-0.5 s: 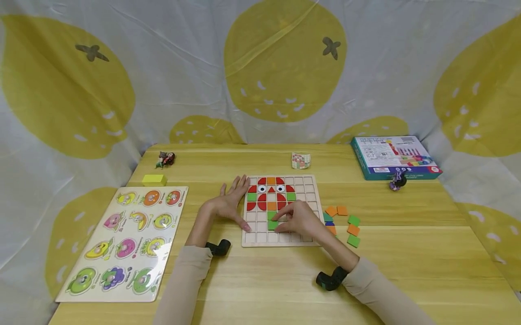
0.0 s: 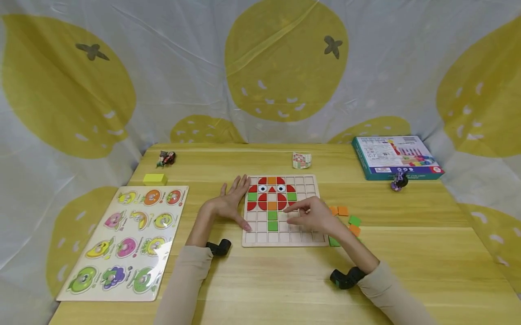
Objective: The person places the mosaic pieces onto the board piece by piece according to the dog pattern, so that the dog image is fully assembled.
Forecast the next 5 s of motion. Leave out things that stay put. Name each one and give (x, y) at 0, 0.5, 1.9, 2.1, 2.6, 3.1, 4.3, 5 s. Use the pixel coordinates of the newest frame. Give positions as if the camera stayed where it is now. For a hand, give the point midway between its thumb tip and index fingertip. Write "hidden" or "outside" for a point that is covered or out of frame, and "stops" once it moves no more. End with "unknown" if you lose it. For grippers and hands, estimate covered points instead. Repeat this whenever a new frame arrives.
green square tile: (354, 242) (354, 242) (350, 241) (349, 239) (288, 236) (273, 238) stops
right hand: (282, 219) (333, 231) (347, 242) (346, 240) (287, 238) (269, 241) (341, 215) (338, 211)

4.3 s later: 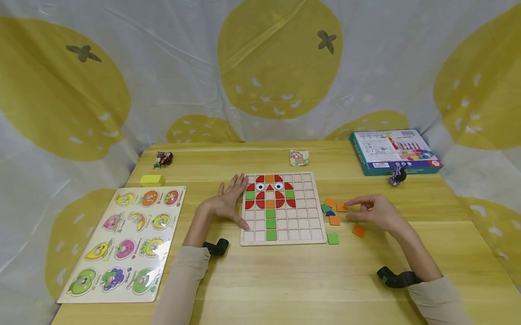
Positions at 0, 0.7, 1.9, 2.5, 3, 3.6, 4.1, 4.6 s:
orange square tile: (341, 207) (342, 207) (283, 212) stops
orange square tile: (330, 202) (330, 202) (330, 202) (330, 202) (327, 203) (331, 194) (332, 195) (292, 213)
right hand: (339, 212) (336, 208) (277, 214) (275, 215) (322, 201) (327, 196) (327, 198) (289, 213)

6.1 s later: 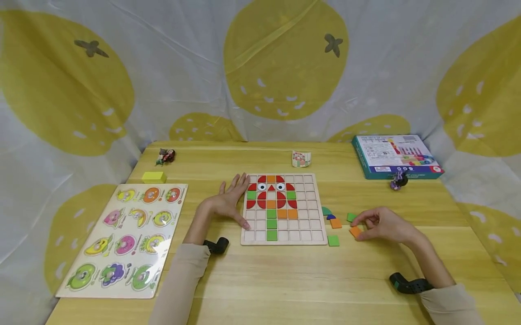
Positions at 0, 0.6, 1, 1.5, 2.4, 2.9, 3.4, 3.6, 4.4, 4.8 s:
orange square tile: (356, 231) (321, 219) (282, 225) stops
orange square tile: (335, 223) (335, 223) (335, 223) (335, 223) (337, 222) (340, 223) (299, 223) (294, 223) stops
right hand: (352, 234) (317, 224) (278, 228) (277, 226) (333, 225) (335, 225) (296, 226) (291, 226) (324, 209) (324, 216)

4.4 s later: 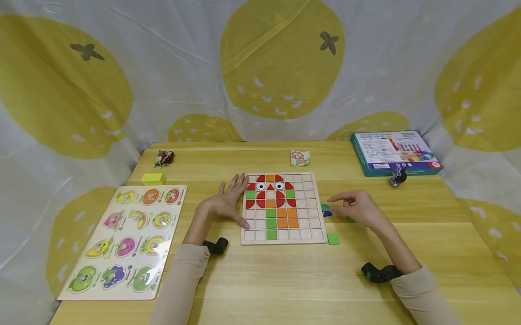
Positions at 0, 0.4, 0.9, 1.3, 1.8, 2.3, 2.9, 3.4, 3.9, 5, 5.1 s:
teal quarter-circle tile: (325, 208) (325, 208) (325, 206) (325, 205) (312, 207) (302, 213) stops
blue semicircle tile: (327, 214) (327, 214) (327, 214) (327, 214) (327, 214) (327, 214) (327, 214) (325, 211) (312, 212) stops
right hand: (323, 207) (324, 214) (323, 210) (319, 206) (306, 209) (298, 214) (320, 210) (321, 213) (307, 211) (324, 209) (334, 212)

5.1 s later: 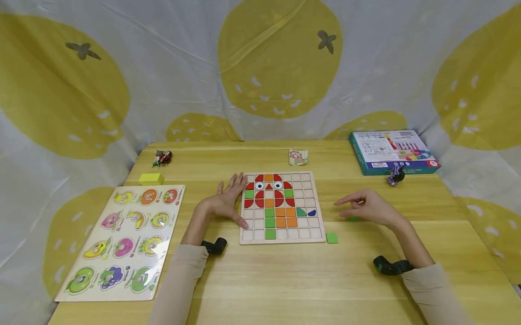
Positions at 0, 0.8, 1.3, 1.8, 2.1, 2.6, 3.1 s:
green square tile: (352, 218) (342, 212) (303, 221) stops
green square tile: (331, 237) (331, 237) (331, 237) (331, 237) (331, 237) (332, 238) (314, 229)
right hand: (333, 211) (336, 215) (299, 223) (298, 224) (315, 225) (329, 241) (313, 231)

